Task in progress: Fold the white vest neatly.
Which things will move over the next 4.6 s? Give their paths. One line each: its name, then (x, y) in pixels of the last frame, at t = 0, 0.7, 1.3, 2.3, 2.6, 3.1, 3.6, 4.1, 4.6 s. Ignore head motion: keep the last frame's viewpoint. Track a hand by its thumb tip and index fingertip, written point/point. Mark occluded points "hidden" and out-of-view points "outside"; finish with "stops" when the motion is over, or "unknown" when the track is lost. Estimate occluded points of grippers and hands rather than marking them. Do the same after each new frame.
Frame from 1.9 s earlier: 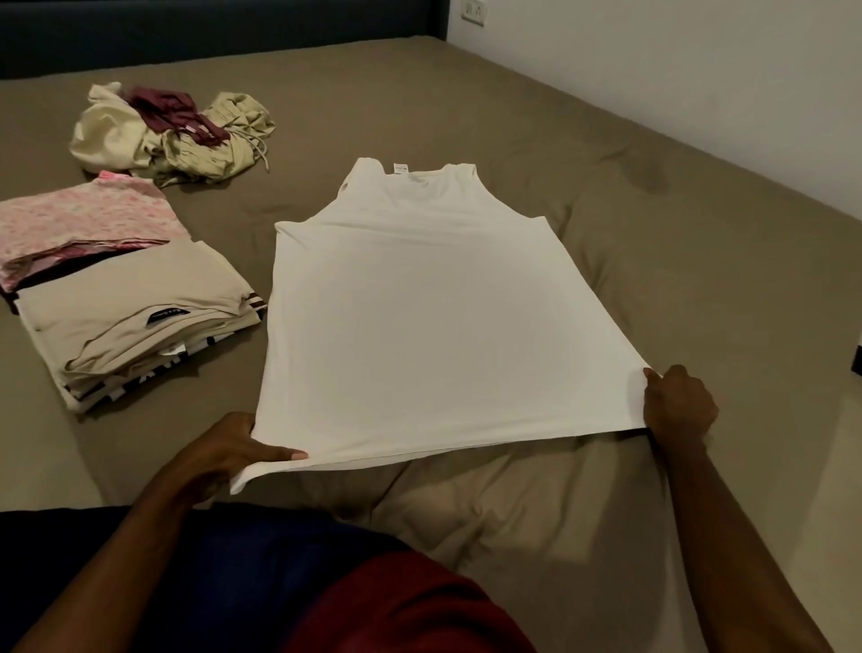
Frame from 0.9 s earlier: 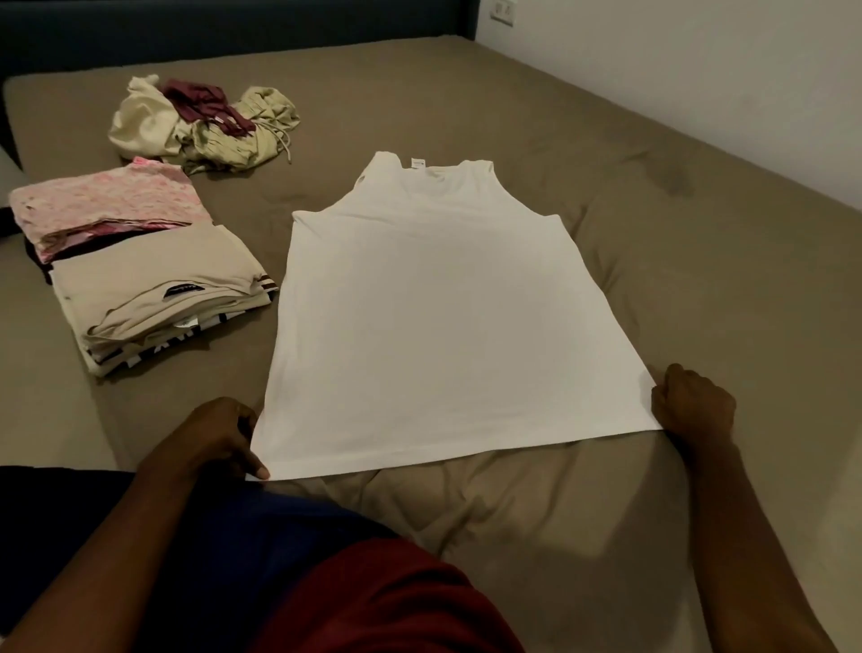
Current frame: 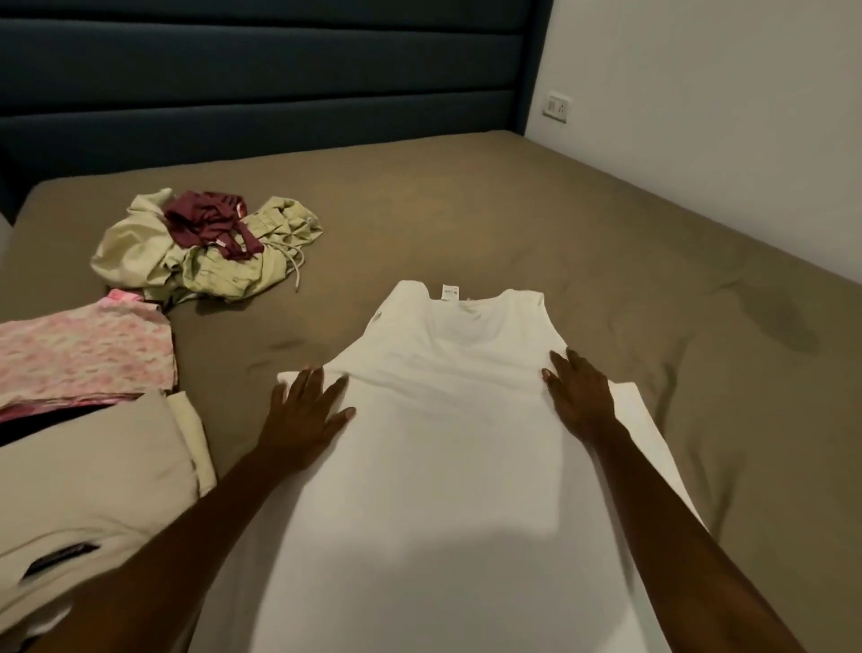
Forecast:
white sleeveless vest: (444, 512) (451, 447) (437, 437) (430, 452) (422, 444) (406, 414) (440, 389) (442, 384) (446, 381)
left hand: (348, 409)/(336, 387) (408, 284)/(397, 289) (393, 271)/(380, 280) (335, 359)/(302, 369) (317, 354)/(292, 371) (363, 318)/(359, 302) (374, 307)/(369, 291) (373, 310)/(370, 284) (367, 281)/(367, 278)
right hand: (551, 374)/(556, 360) (522, 295)/(531, 299) (531, 291)/(537, 302) (467, 310)/(494, 297) (374, 314)/(386, 294) (388, 310)/(393, 292) stops

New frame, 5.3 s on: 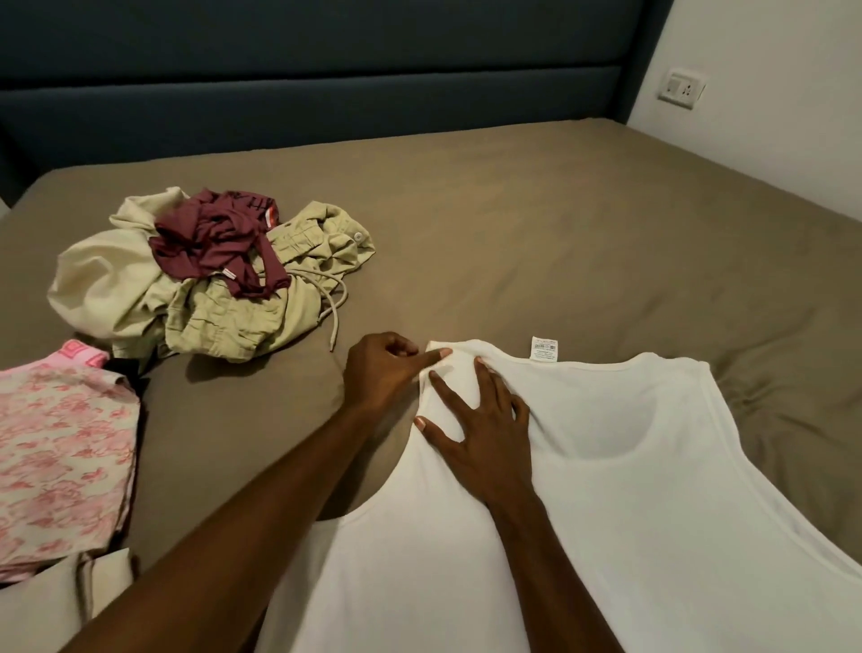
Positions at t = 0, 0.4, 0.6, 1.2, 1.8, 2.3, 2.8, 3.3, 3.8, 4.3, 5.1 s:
white sleeveless vest: (566, 559) (562, 585) (541, 572) (538, 569) (538, 574) (529, 569) outside outside outside outside outside
left hand: (445, 346)/(419, 352) (433, 349)/(414, 359) (427, 349)/(412, 357) (442, 349)/(420, 356) (443, 348)/(420, 357) (444, 346)/(421, 359) (425, 465)/(401, 413) (332, 557)/(317, 540) (309, 529)/(288, 527) (293, 574)/(280, 511) outside
right hand: (426, 415)/(441, 369) (413, 419)/(430, 374) (510, 381)/(525, 351) (705, 385)/(714, 389) (705, 387)/(711, 399) (701, 375)/(710, 400) (747, 409)/(729, 417) outside outside outside outside

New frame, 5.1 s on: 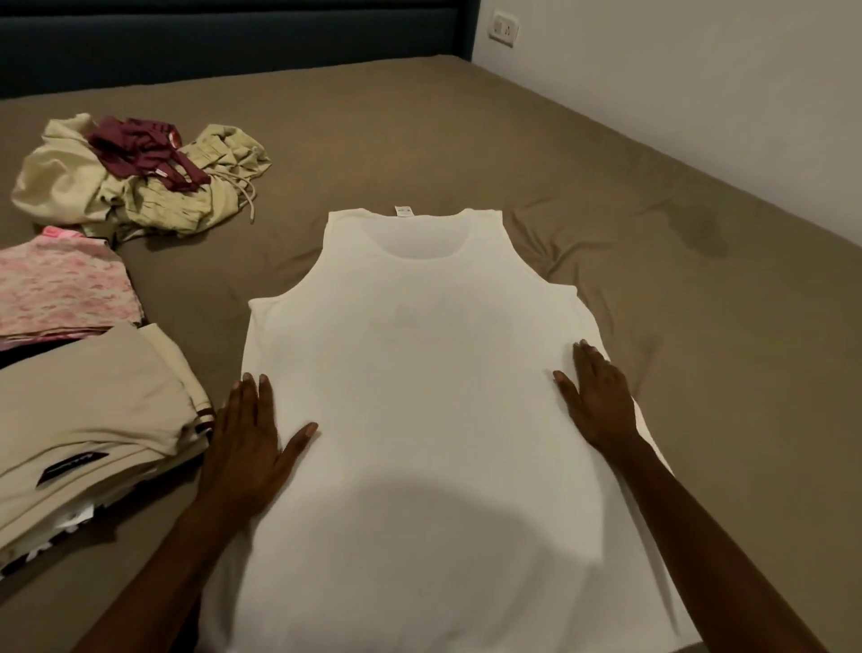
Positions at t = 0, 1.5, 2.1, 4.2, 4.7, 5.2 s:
white sleeveless vest: (424, 417) (422, 448) (415, 457) (364, 421) (447, 446) (484, 422)
left hand: (310, 427)/(263, 379) outside/(211, 526) outside/(210, 554) outside outside outside/(461, 643)
right hand: (567, 376)/(584, 353) (647, 523)/(696, 500) (667, 554)/(731, 539) (245, 315)/(263, 311) (340, 271)/(341, 276) (402, 286)/(406, 292)

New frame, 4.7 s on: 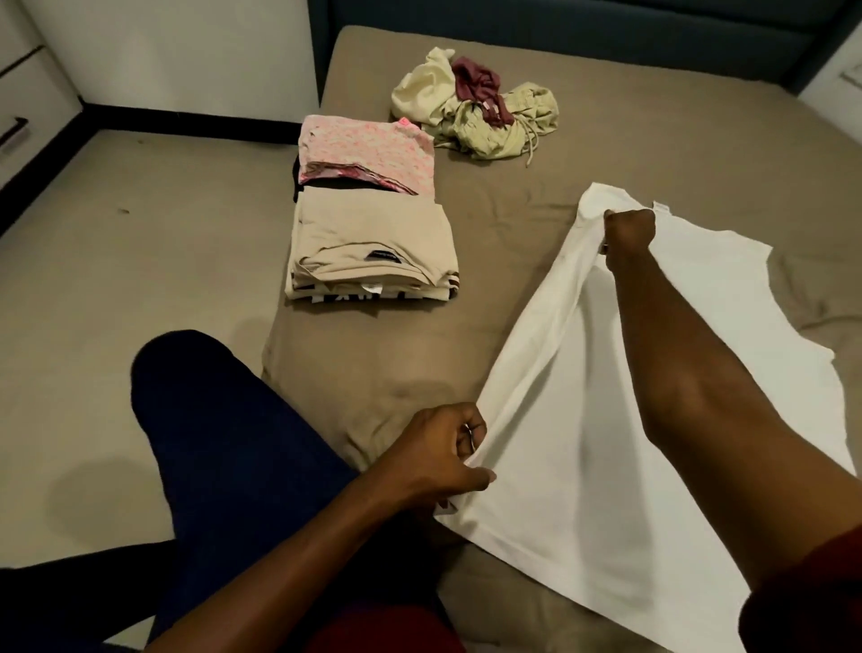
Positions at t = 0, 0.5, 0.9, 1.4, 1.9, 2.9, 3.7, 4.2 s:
white sleeveless vest: (660, 384) (686, 397) (688, 391) (706, 402) (714, 410) (704, 414) (693, 392) (693, 392)
left hand: (486, 476)/(474, 449) (587, 555)/(599, 529) (629, 584)/(619, 552) (599, 515)/(579, 401) (595, 584)/(627, 500) (565, 545)/(554, 415) (570, 456)/(558, 366) (566, 458)/(556, 362)
right hand: (604, 222)/(605, 225) (644, 262)/(642, 271) (638, 277)/(644, 280) (594, 292)/(622, 283) (614, 359)/(635, 337) (593, 363)/(618, 348) (591, 282)/(621, 270) (584, 273)/(617, 265)

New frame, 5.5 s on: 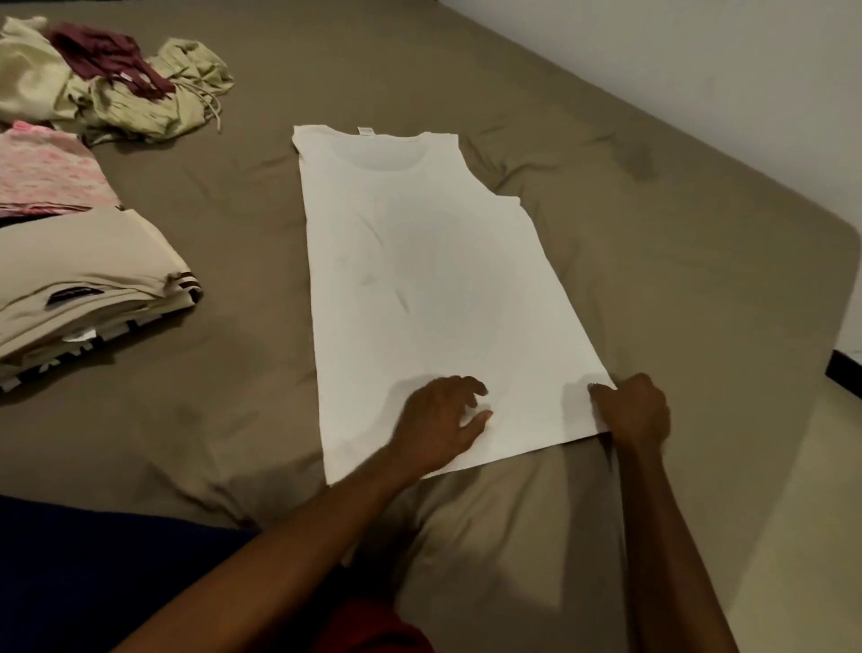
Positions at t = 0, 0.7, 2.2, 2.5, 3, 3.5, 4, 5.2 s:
white sleeveless vest: (431, 283) (432, 287) (416, 298) (404, 294) (405, 290) (408, 283) (408, 288) (382, 231)
left hand: (490, 411)/(483, 394) (585, 381)/(562, 365) (512, 421)/(488, 410) (489, 441)/(459, 446) (483, 441)/(457, 445) (481, 451)/(454, 446) (310, 435)/(345, 397) (319, 295)/(324, 300)
right hand: (590, 395)/(622, 400) (519, 239)/(517, 238) (452, 192)/(438, 178) (390, 228)/(389, 204) (435, 313)/(447, 278) (504, 434)/(514, 378) (551, 400)/(543, 380) (483, 280)/(479, 292)

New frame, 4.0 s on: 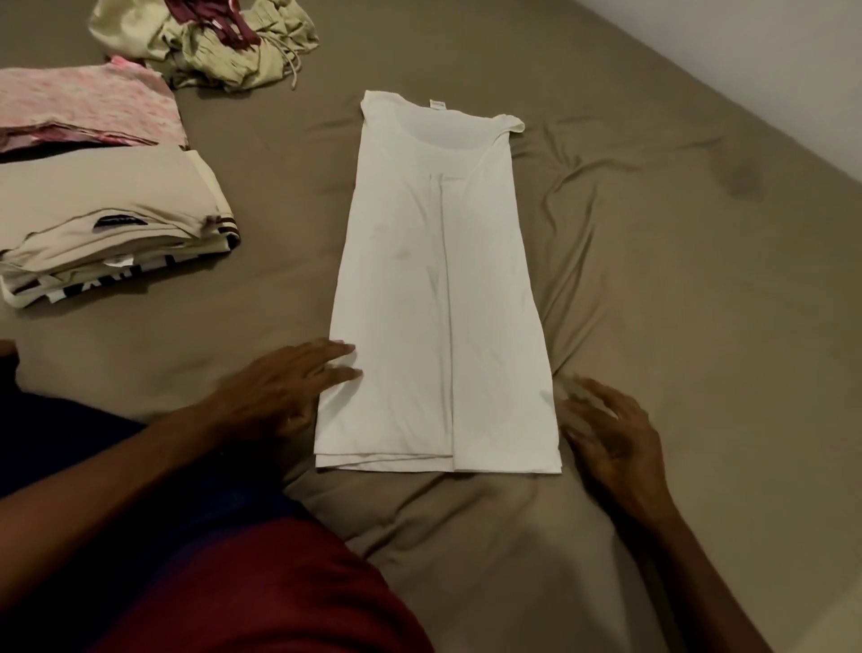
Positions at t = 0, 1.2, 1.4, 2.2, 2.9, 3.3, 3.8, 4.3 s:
white sleeveless vest: (438, 269) (425, 206) (418, 219) (383, 290) (373, 283) (376, 287) (384, 288) (384, 288)
left hand: (307, 400)/(351, 370) (347, 261)/(352, 268) (323, 271)/(323, 286) (258, 393)/(255, 400) (244, 413)/(250, 410) (259, 386)/(233, 403) (343, 363)/(327, 298) (330, 310)/(310, 256)
right hand: (571, 421)/(566, 397) (524, 276)/(518, 289) (522, 307)/(510, 319) (495, 416)/(484, 426) (484, 400)/(468, 408) (494, 399)/(490, 412) (441, 371)/(472, 329) (472, 313)/(502, 288)

